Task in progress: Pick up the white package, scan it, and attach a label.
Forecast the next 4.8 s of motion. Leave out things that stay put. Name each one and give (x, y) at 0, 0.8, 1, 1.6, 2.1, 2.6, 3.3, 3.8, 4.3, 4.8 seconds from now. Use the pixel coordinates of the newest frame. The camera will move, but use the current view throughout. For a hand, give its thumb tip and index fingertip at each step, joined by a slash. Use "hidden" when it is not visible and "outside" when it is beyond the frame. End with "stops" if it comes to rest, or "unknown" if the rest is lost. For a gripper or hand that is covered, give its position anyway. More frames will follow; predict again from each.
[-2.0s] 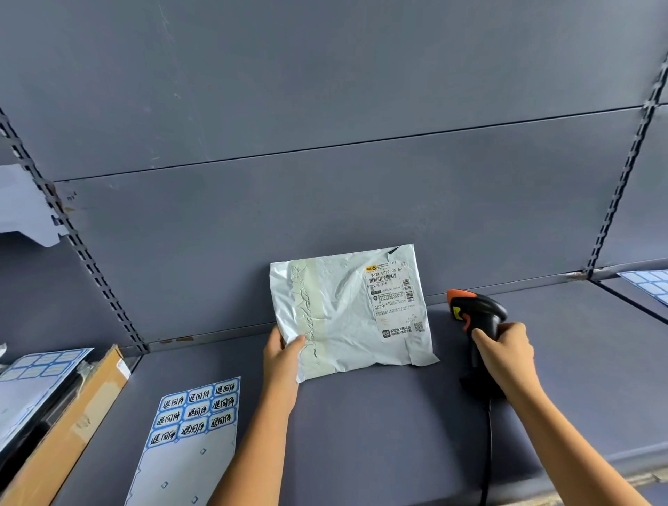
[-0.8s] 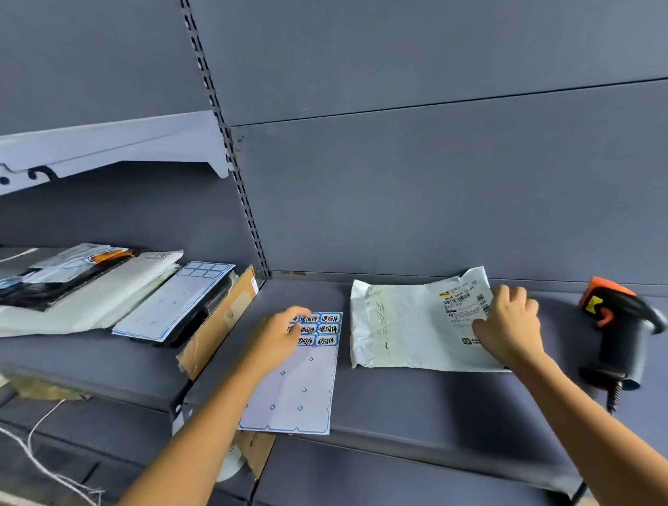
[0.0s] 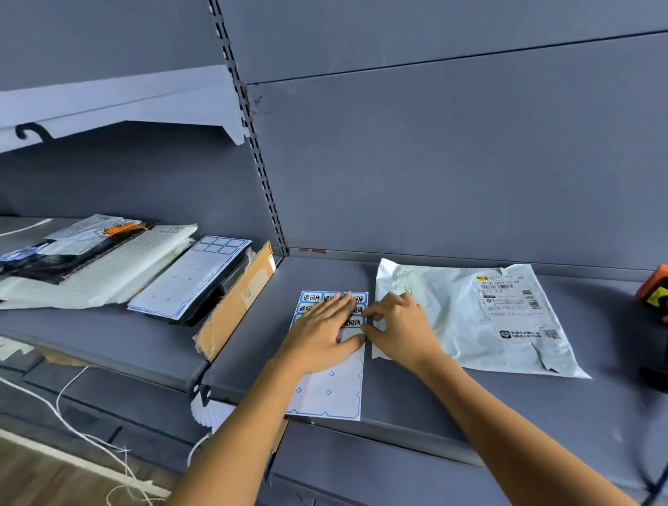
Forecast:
small blue-bordered label sticker: (354, 322) (354, 322) (354, 322) (354, 322) (354, 322) (353, 322) (351, 321) (352, 318) (352, 319) (414, 270)
left hand: (362, 330)/(355, 290) (348, 331)/(346, 299) (346, 332)/(348, 298) (346, 331)/(346, 316) (347, 329)/(344, 322) (345, 328)/(346, 312) (343, 327)/(345, 301) stops
right hand: (363, 320)/(360, 310) (363, 321)/(358, 316) (364, 322)/(359, 311) (365, 323)/(360, 316) (364, 324)/(359, 323) (362, 321)/(358, 320) (363, 317)/(360, 322) (365, 315)/(361, 320) (363, 320)/(360, 325) (409, 270)/(403, 276)

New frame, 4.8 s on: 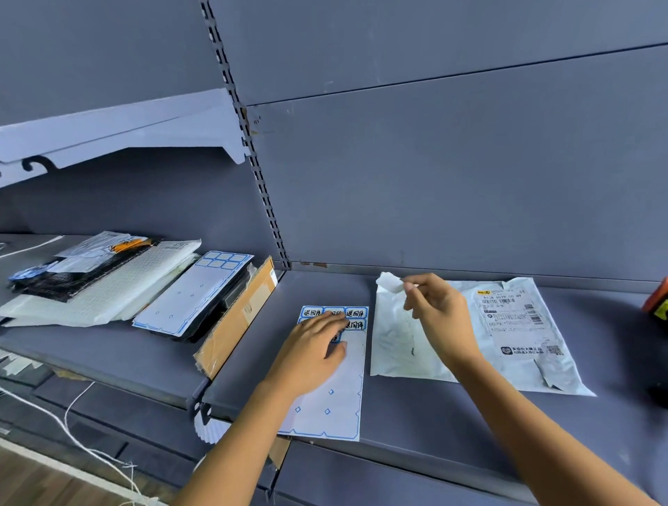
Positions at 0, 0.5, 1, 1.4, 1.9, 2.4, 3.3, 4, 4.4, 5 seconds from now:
white plastic mailer bag: (473, 334) (473, 334) (473, 334) (473, 334) (473, 334) (473, 334) (473, 334) (473, 334) (484, 336) outside
small blue-bordered label sticker: (411, 286) (509, 297) (560, 332) (556, 338) (570, 357) (577, 363) (584, 367) (584, 367) (581, 406) outside
left hand: (345, 337)/(348, 315) (450, 334)/(446, 319) (494, 345)/(490, 321) (524, 364)/(511, 344) (542, 375)/(514, 340) (547, 382)/(560, 367) (561, 397)/(568, 372) (524, 357)/(522, 358) (534, 356)/(535, 341) outside
right hand: (408, 285)/(401, 290) (518, 301)/(513, 302) (583, 337)/(569, 332) (570, 342)/(562, 342) (586, 355)/(579, 355) (585, 365)/(578, 363) (615, 363)/(606, 353) (550, 310)/(553, 326) (560, 345)/(540, 330) outside

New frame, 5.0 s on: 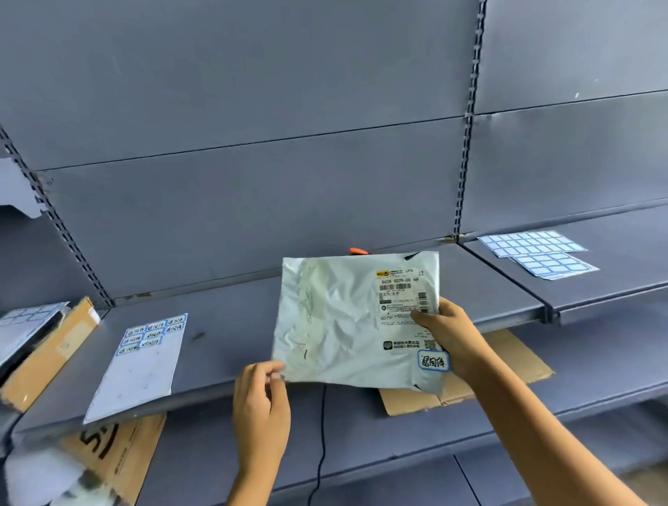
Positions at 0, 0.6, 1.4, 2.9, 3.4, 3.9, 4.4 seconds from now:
white plastic mailer bag: (359, 319) outside hidden outside outside outside outside
small blue-bordered label sticker: (433, 361) outside hidden outside outside outside hidden
left hand: (273, 378)/(284, 368) (468, 485)/outside outside outside outside outside outside
right hand: (412, 318)/(404, 306) outside unknown

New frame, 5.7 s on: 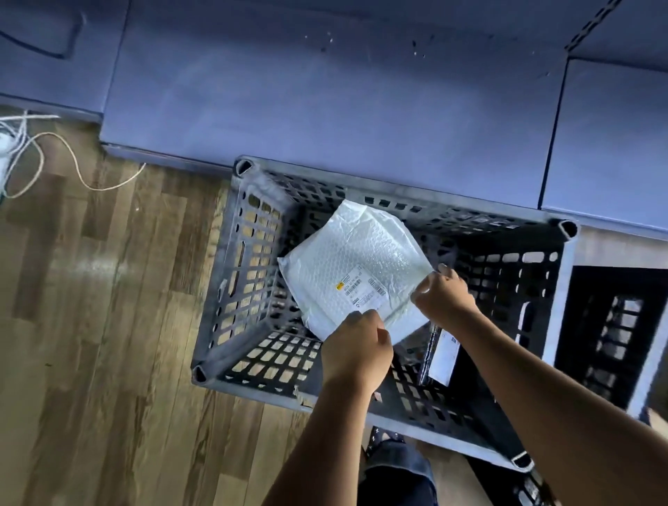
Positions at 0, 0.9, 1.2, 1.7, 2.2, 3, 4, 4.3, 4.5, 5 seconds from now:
white bubble mailer: (357, 273) (466, 168) hidden hidden hidden hidden hidden hidden hidden hidden
left hand: (375, 322)/(380, 323) (224, 290)/(145, 243) unknown
right hand: (416, 293)/(420, 287) outside unknown

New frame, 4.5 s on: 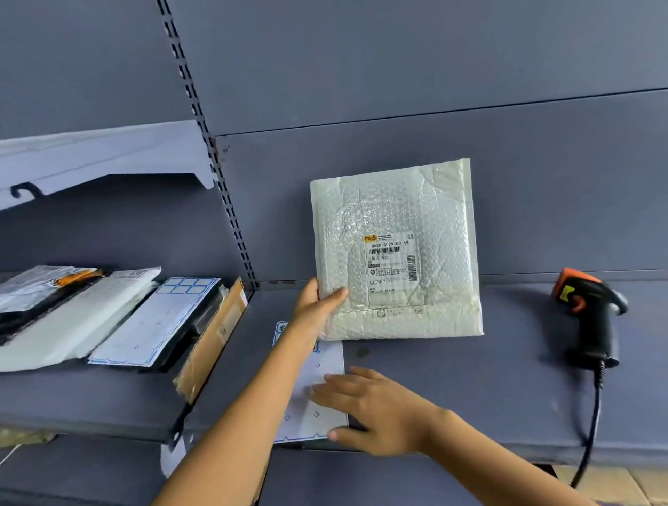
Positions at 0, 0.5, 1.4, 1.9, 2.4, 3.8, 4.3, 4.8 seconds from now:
white bubble mailer: (397, 254) (407, 254) (462, 295) stops
black and orange barcode scanner: (594, 311) (594, 311) (594, 311) (594, 311) (594, 311) (510, 304) (504, 311) (589, 321)
sheet of blue-bordered written labels: (311, 384) (348, 395) (360, 391) stops
left hand: (348, 287)/(341, 279) (357, 289)/(350, 280) (357, 307)/(356, 300) (350, 354)/(354, 342) (341, 344)/(344, 342) (466, 340)/(475, 331) (467, 339)/(473, 333) (471, 345)/(479, 334)
right hand: (330, 429)/(312, 390) (389, 435)/(373, 410) (393, 389)/(379, 380) (397, 371)/(378, 342) (406, 367)/(383, 343) (499, 318)/(521, 313) (491, 328)/(517, 323) (584, 317)/(569, 324)

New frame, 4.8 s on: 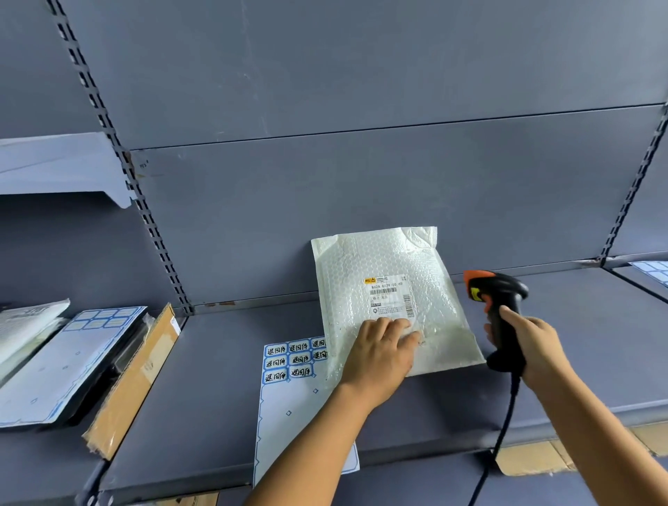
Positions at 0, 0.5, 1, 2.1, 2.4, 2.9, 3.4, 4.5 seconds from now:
small blue-bordered label sticker: (301, 371) (301, 371) (301, 371) (301, 371) (302, 371) (283, 361) (365, 298) (440, 311)
left hand: (409, 347)/(415, 336) (406, 347)/(413, 335) (305, 350)/(311, 352) (289, 374)/(290, 368) (288, 371)/(292, 370) (268, 360)/(273, 359) (336, 321)/(339, 314) (420, 337)/(412, 329)
right hand: (499, 310)/(488, 317) (497, 327)/(524, 320) (402, 338)/(385, 321) (319, 360)/(310, 369) (319, 361)/(308, 370) (304, 356)/(300, 350) (374, 297)/(378, 305) (451, 309)/(449, 316)

